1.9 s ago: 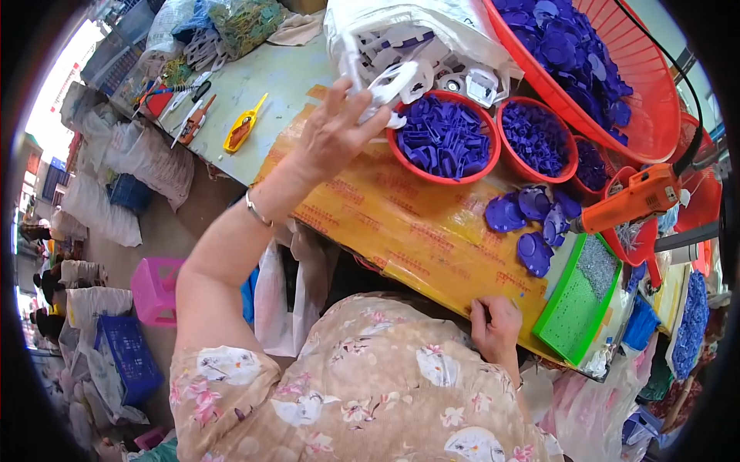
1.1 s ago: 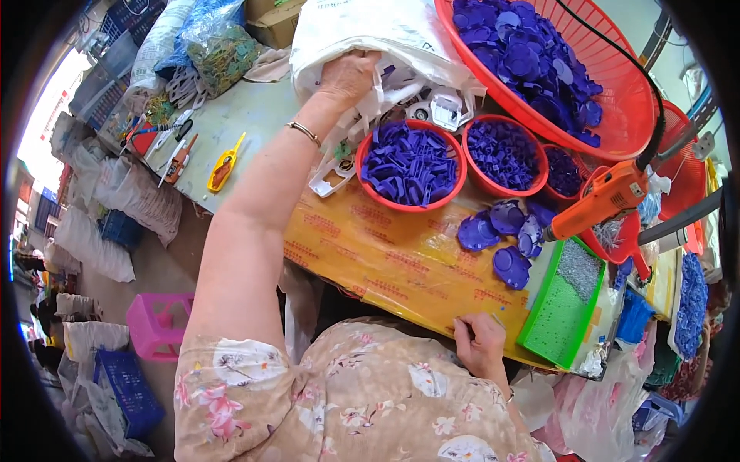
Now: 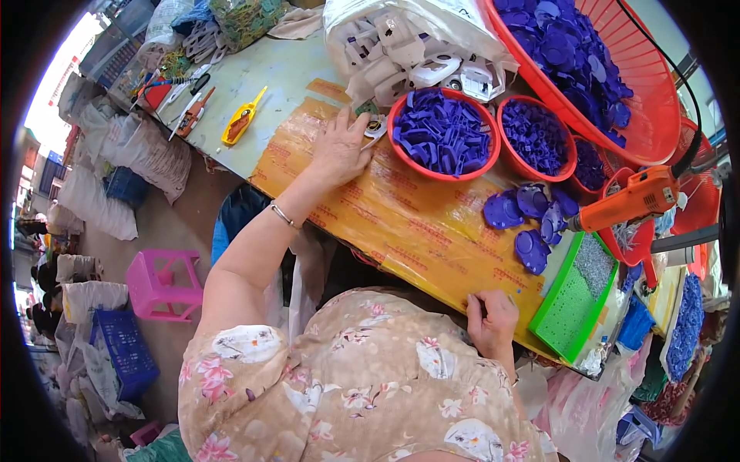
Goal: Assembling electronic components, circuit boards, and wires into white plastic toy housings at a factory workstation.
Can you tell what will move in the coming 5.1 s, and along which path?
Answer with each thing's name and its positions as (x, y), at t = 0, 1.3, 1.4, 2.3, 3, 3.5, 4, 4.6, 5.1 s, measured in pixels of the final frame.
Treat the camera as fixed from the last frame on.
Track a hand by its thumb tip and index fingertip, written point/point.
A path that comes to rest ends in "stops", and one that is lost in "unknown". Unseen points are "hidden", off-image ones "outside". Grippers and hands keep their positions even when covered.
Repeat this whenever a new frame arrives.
white plastic toy housing: (370, 127) (414, 64) (409, 71) hidden hidden hidden hidden hidden hidden
small metal pin: (510, 303) (510, 303) (510, 303) (510, 303) (486, 300) (480, 282) (495, 276) (493, 277) (503, 279)
left hand: (365, 148)/(367, 113) (396, 78)/(403, 48) (387, 80)/(395, 50) (364, 228)/(369, 220) (368, 225)/(372, 218) (371, 235)/(374, 226) (328, 204)/(326, 198) (197, 238)/(192, 230) (327, 304)/(332, 295)
right hand: (473, 299)/(477, 300) (471, 298)/(476, 299) (470, 297)/(476, 297) (466, 304)/(472, 302) (491, 306)/(496, 301) (485, 288)/(485, 283) (495, 279)/(495, 277) (493, 282)/(494, 276) (501, 281)/(502, 276)

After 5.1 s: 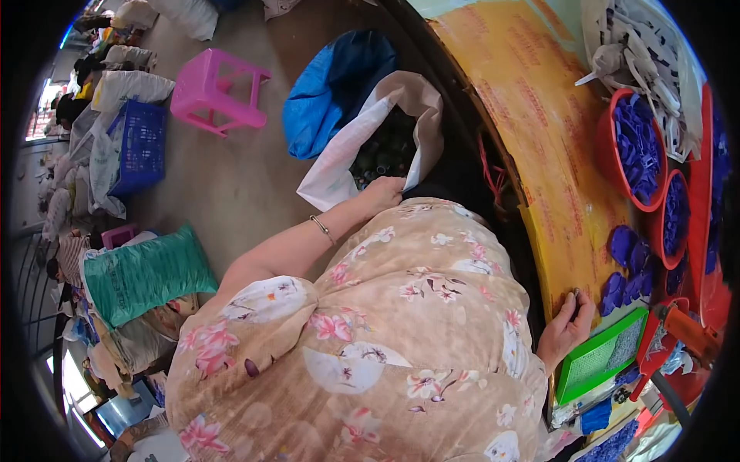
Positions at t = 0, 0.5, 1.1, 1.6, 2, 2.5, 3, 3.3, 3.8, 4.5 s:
white woven sack of dark parts: (379, 141) (377, 150) (377, 150) (377, 150) (377, 150) (400, 128) (429, 81) (418, 106) (418, 95) (441, 123)
blue woven sack: (333, 90) (333, 90) (337, 91) (243, 108) (271, 170) (344, 115) stops
small metal pin: (576, 295) (584, 300) (587, 310) (583, 297) (583, 295) (585, 298) (581, 297) (579, 293) (573, 293) (573, 282)
left hand: (398, 195)/(407, 189) (348, 123)/(340, 108) (292, 92)/(292, 93) (159, 124)/(151, 116) (313, 227)/(305, 217) (361, 124)/(358, 117) (425, 63)/(427, 55) (389, 117)/(388, 115) (394, 80)/(390, 83) (429, 124)/(430, 123)
right hand: (575, 296)/(576, 292) (579, 301)/(581, 298) (583, 310)/(589, 305) (581, 298)/(582, 297) (581, 295)/(584, 292) (582, 298)/(586, 295) (578, 296)/(581, 294) (576, 294)/(579, 293) (571, 297)/(576, 293) (567, 285)/(572, 281)

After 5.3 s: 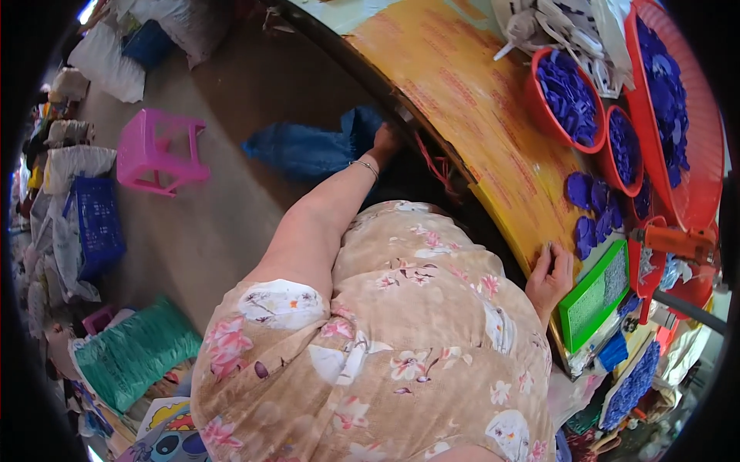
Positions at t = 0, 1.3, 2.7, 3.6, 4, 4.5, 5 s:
blue woven sack: (314, 148) (314, 148) (279, 128) (328, 143) (329, 148) (325, 145) (327, 159)
small metal pin: (550, 246) (541, 268) (539, 245) (539, 249) (538, 244) (536, 248) (543, 256)
left hand: (406, 131)/(402, 126) (485, 125)/(480, 127) (192, 83)/(200, 78) (367, 173)/(359, 176) (340, 141)/(334, 154) (345, 183)/(336, 183) (457, 157)/(460, 148)
right hand: (548, 248)/(551, 245) (540, 269)/(544, 266) (535, 250)/(538, 249) (538, 255)/(541, 253) (535, 250)/(540, 250) (532, 252)/(536, 253) (542, 255)/(543, 255)

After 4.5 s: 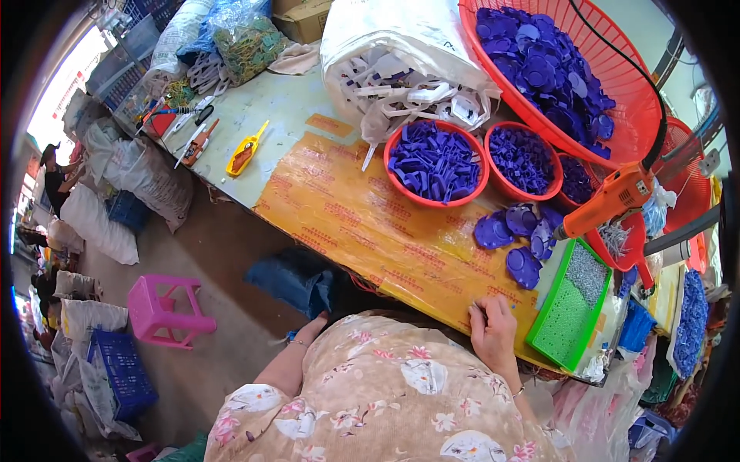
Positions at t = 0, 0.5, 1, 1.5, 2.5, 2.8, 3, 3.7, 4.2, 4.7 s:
small metal pin: (478, 304) (490, 306) (488, 297) (487, 296) (487, 296) (487, 295) stops
left hand: (321, 310)/(316, 311) (351, 275)/(357, 263) (109, 228)/(82, 232) (100, 242)/(79, 245) (102, 252)/(81, 252) (102, 253)/(82, 253) (104, 253)/(86, 256) (104, 250)/(98, 260) (96, 245)/(83, 247) (99, 252)/(79, 249)
right hand: (475, 309)/(479, 308) (488, 306)/(489, 305) (486, 301)/(489, 298) (485, 301)/(487, 298) (486, 300)/(488, 297) (486, 298)/(489, 296) (487, 298)/(490, 296) stops

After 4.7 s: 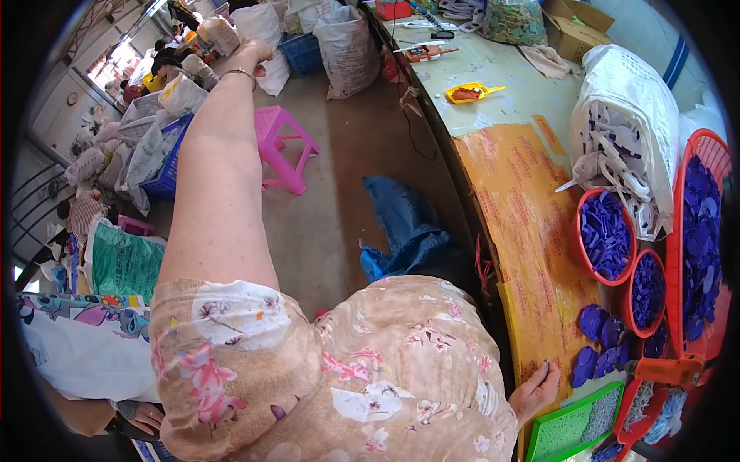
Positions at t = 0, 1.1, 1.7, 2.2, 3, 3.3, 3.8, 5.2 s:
left hand: (270, 57)/(249, 41) (275, 57)/(255, 46) (293, 78)/(275, 67) (392, 271)/(387, 267) (463, 274)/(464, 261) (465, 279)/(473, 267) stops

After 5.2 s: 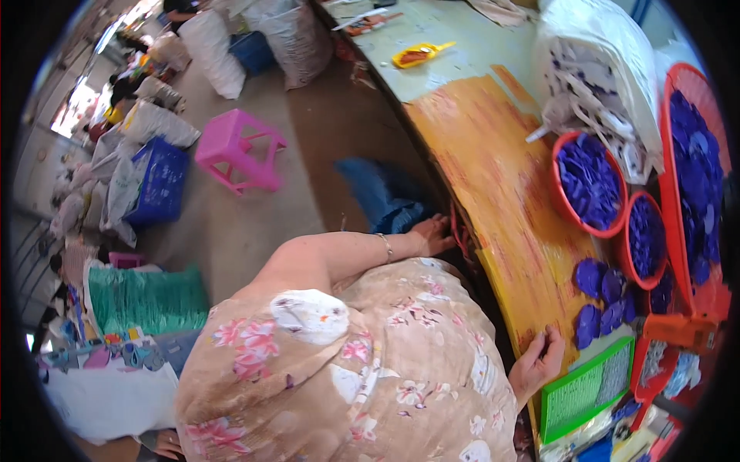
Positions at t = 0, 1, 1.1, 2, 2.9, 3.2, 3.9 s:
small metal pin: (547, 330) (535, 329) (536, 329) (553, 309) stops
left hand: (455, 245)/(457, 228) (434, 238)/(437, 228) (433, 237)/(436, 228) (438, 233)/(439, 227) (443, 238)/(443, 221) (431, 248)/(433, 232) (579, 95)/(582, 72)
right hand: (545, 336)/(549, 329) (532, 335)/(539, 330) (531, 337)/(539, 331) (549, 326)/(558, 316) (514, 333)/(516, 339) (521, 341)/(525, 361) (527, 343)/(526, 360)

